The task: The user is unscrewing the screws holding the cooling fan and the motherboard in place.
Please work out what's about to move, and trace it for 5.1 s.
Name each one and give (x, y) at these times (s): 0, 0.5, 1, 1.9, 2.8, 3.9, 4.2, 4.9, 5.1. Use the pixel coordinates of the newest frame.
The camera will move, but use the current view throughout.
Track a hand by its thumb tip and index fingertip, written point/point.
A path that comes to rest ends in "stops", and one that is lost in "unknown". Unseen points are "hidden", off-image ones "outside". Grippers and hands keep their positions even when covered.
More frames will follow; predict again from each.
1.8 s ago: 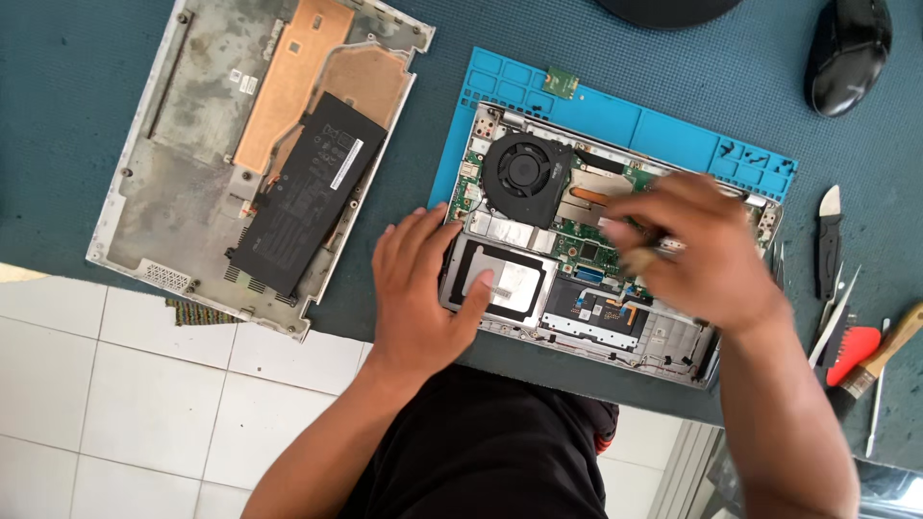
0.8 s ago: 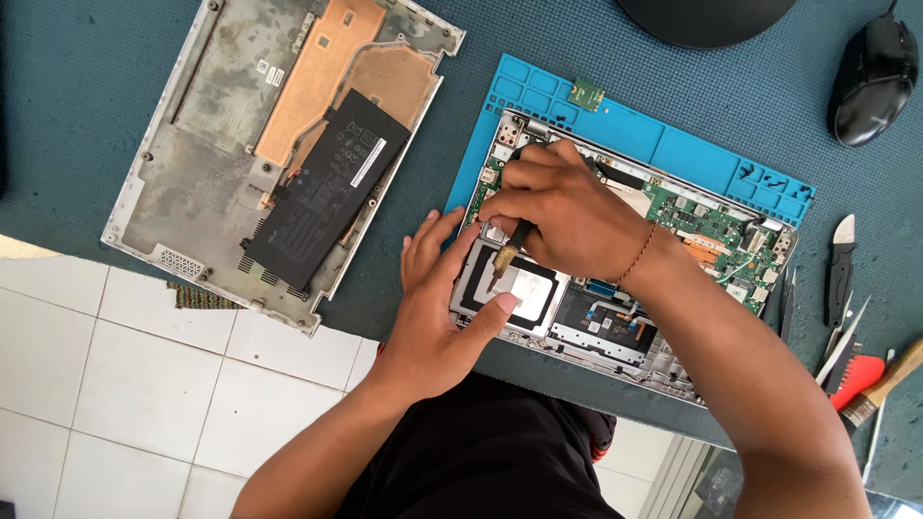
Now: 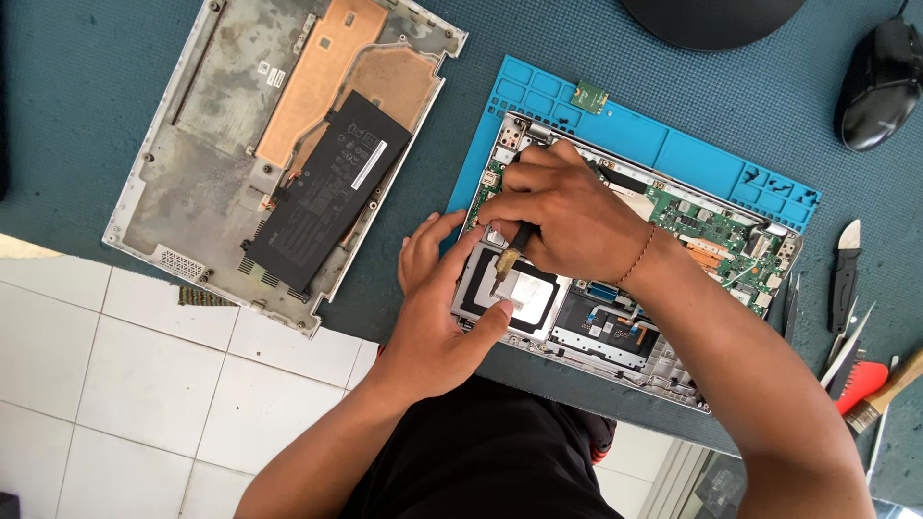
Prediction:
black and red screwdriver: (521, 238) (515, 239) (513, 242) (511, 248) (592, 237) (553, 218) (549, 218) (545, 232) (536, 229)
left hand: (507, 304)/(488, 231) (504, 309)/(485, 237) (505, 310)/(484, 237) (507, 310)/(490, 244) (481, 231)/(481, 234) (504, 273)/(497, 220) stops
right hand: (498, 223)/(484, 226) (504, 218)/(489, 230) (507, 224)/(476, 228) (515, 227)/(492, 238) (567, 240)/(570, 203) (550, 219)/(563, 202) (544, 217)/(561, 201) (520, 234)/(544, 218) (502, 238)/(537, 215)

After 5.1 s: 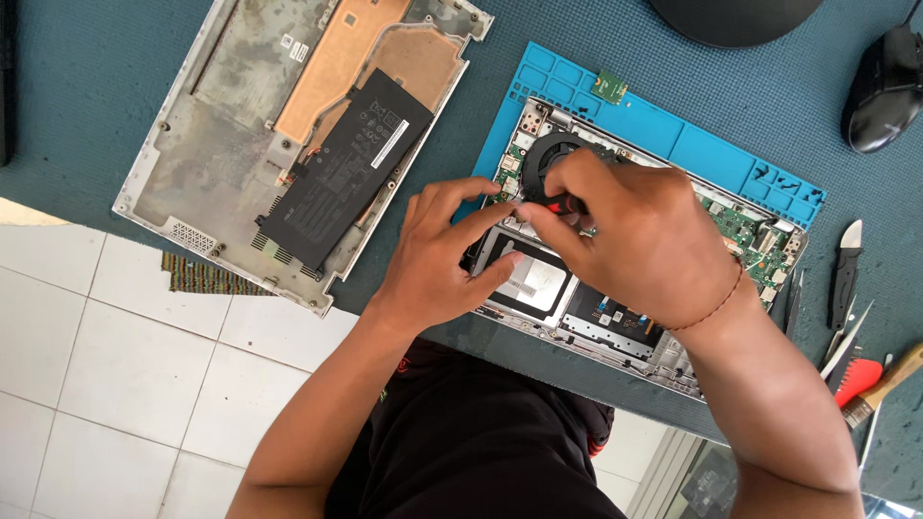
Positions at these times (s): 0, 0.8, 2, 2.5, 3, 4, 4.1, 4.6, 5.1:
black and red screwdriver: (560, 206) (532, 216) hidden hidden hidden hidden hidden hidden hidden
left hand: (519, 256)/(517, 210) (518, 256)/(513, 209) (461, 231)/(501, 199) (465, 228)/(503, 204) (462, 228)/(502, 198) (470, 227)/(492, 187) (472, 231)/(494, 189) (479, 232)/(498, 193) (475, 234)/(501, 196)
right hand: (524, 215)/(561, 192) (511, 237)/(549, 213) (520, 216)/(520, 214) (523, 217)/(517, 209) (525, 213)/(513, 213) (518, 218)/(523, 197) (511, 211)/(538, 196) (523, 207)/(538, 203) (531, 211)/(530, 212)

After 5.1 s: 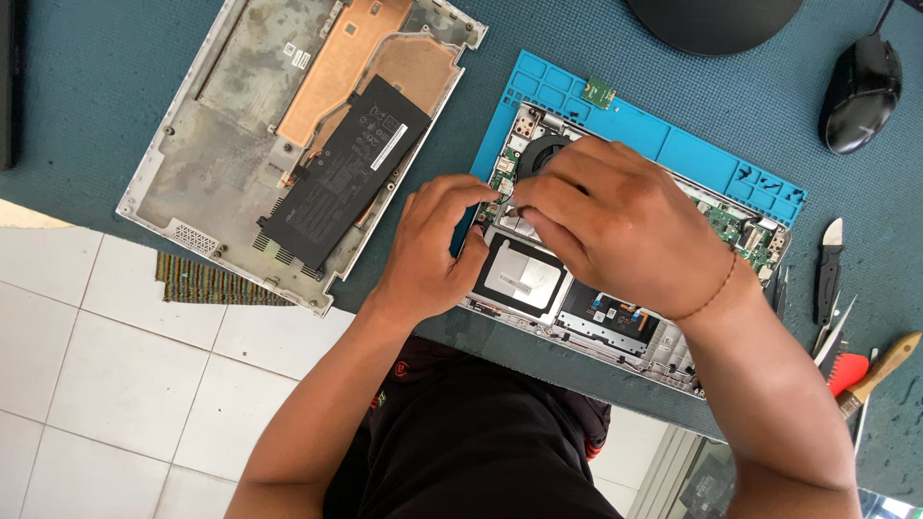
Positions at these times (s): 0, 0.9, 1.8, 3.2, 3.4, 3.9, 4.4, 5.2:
black and red screwdriver: hidden hidden hidden (618, 230) (624, 261) (697, 278) (748, 264) (786, 244)
tiny silver screw: hidden hidden hidden hidden hidden (611, 280) (693, 258) hidden
left hand: (472, 231)/(497, 195) (473, 233)/(497, 208) (474, 232)/(498, 210) (494, 235)/(505, 212) (533, 271)/(533, 242) (600, 294)/(613, 282) (700, 265)/(708, 252) (772, 211)/(761, 213)
right hand: (526, 204)/(525, 205) (529, 205)/(523, 207) (530, 212)/(524, 204) (634, 207)/(646, 214) (661, 238)/(664, 247) (735, 265)/(740, 269) (795, 252)/(790, 256) (832, 235)/(820, 245)

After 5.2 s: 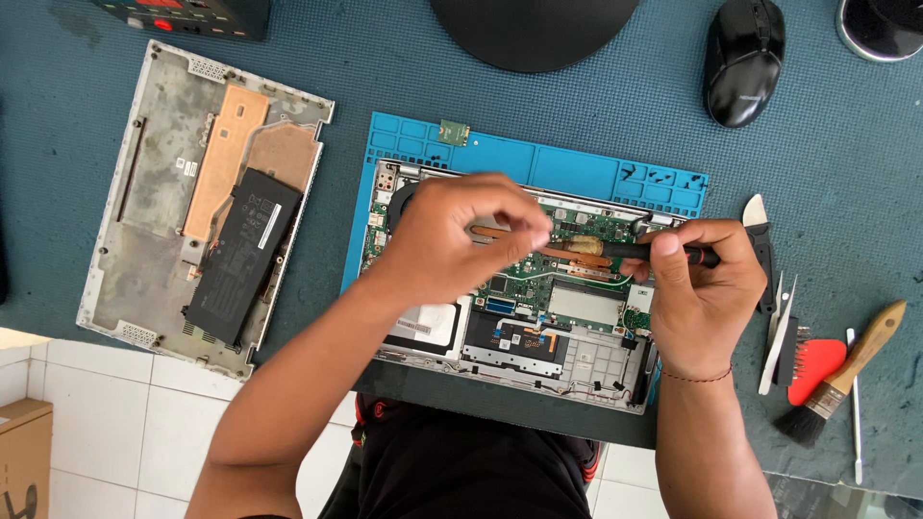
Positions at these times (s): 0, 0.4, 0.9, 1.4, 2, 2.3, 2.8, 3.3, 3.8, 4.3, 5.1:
black and red screwdriver: (632, 251) (643, 238) (639, 235) (615, 313) (605, 293) stops
left hand: (546, 237)/(548, 237) (458, 179)/(489, 185) (431, 226)/(434, 202) (379, 288)/(383, 254) (381, 286)/(383, 265) (385, 284)/(382, 265) (388, 289)/(384, 268) (393, 289)/(392, 267) stops
right hand: (665, 235)/(671, 245) (678, 228)/(688, 238) (660, 237)/(684, 235) (635, 302)/(621, 282) (616, 284)/(611, 270) (612, 283)/(609, 271) (611, 285)/(607, 275) stops

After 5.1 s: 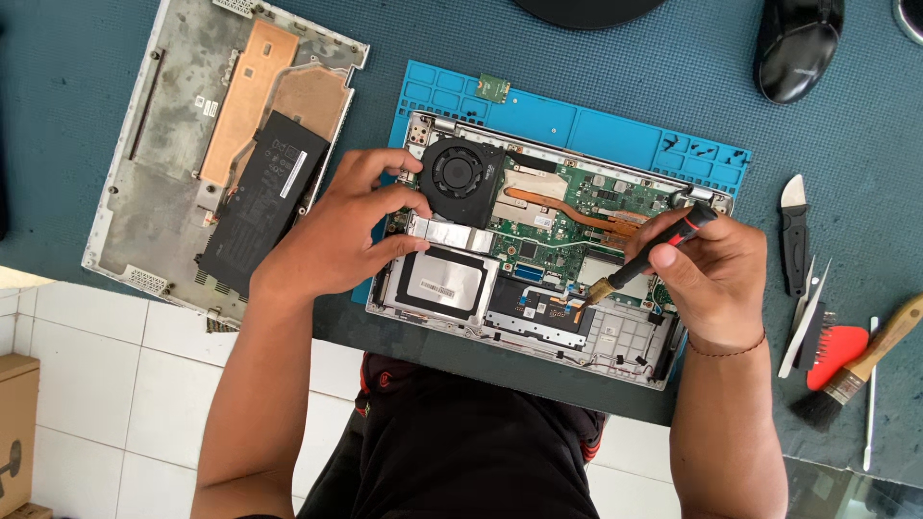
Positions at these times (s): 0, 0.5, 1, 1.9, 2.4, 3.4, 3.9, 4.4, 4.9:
black and red screwdriver: (643, 259) (643, 259) (641, 262) (660, 279) (671, 292) (658, 255) (625, 106) (598, 121) (770, 159)
foil-wrapped M.2 SSD: (450, 235) (450, 233) (427, 226) (554, 291) (565, 274) (570, 270) (578, 104) (565, 109) (568, 112)
left hand: (425, 243)/(426, 221) (425, 242)/(426, 220) (409, 228)/(396, 223) (511, 308)/(512, 320) (534, 281)/(553, 289) (562, 262)/(568, 272) (538, 140)/(557, 81) (540, 111)/(546, 102) (536, 125)/(560, 62)
right hand: (656, 250)/(647, 242) (657, 251)/(649, 241) (653, 253)/(645, 240) (597, 332)/(652, 280) (577, 302)/(650, 293) (585, 283)/(640, 271) (593, 134)/(629, 114) (585, 138)/(606, 111) (716, 159)/(754, 139)

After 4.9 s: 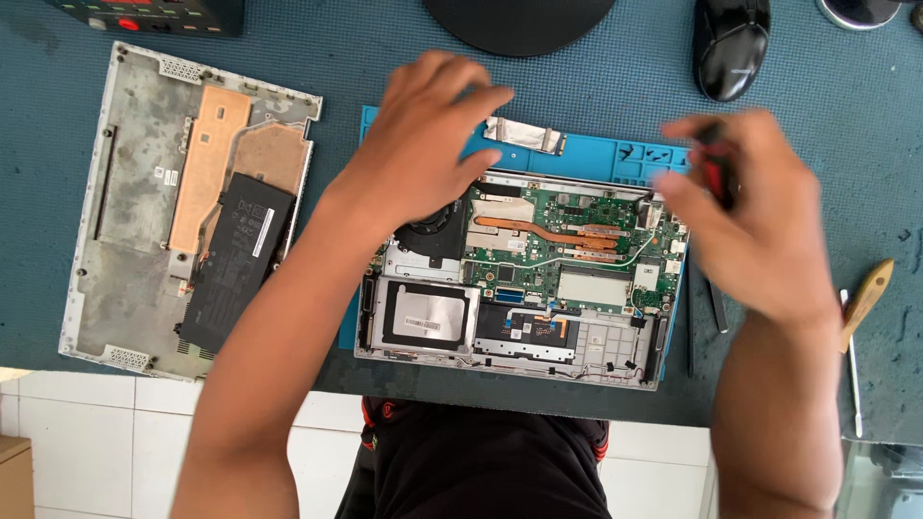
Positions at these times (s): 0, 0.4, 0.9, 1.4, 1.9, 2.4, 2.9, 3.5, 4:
black and red screwdriver: (714, 170) (709, 232) (736, 231) (717, 231) (749, 237) (771, 240) (745, 266) (740, 279) (726, 276)
left hand: (492, 157)/(506, 97) (375, 270)/(384, 264) (373, 316)/(364, 293) (365, 311)/(372, 297) (359, 314)/(370, 302) (360, 313)/(368, 304) (360, 306)/(369, 301) stops
right hand: (665, 175)/(697, 153) (711, 233)/(696, 229) (728, 227)/(734, 215) (712, 232)/(730, 198) (744, 233)/(732, 226) (779, 237)/(763, 217) (746, 274)/(731, 248) (733, 289)/(743, 260) (723, 284)/(734, 254)

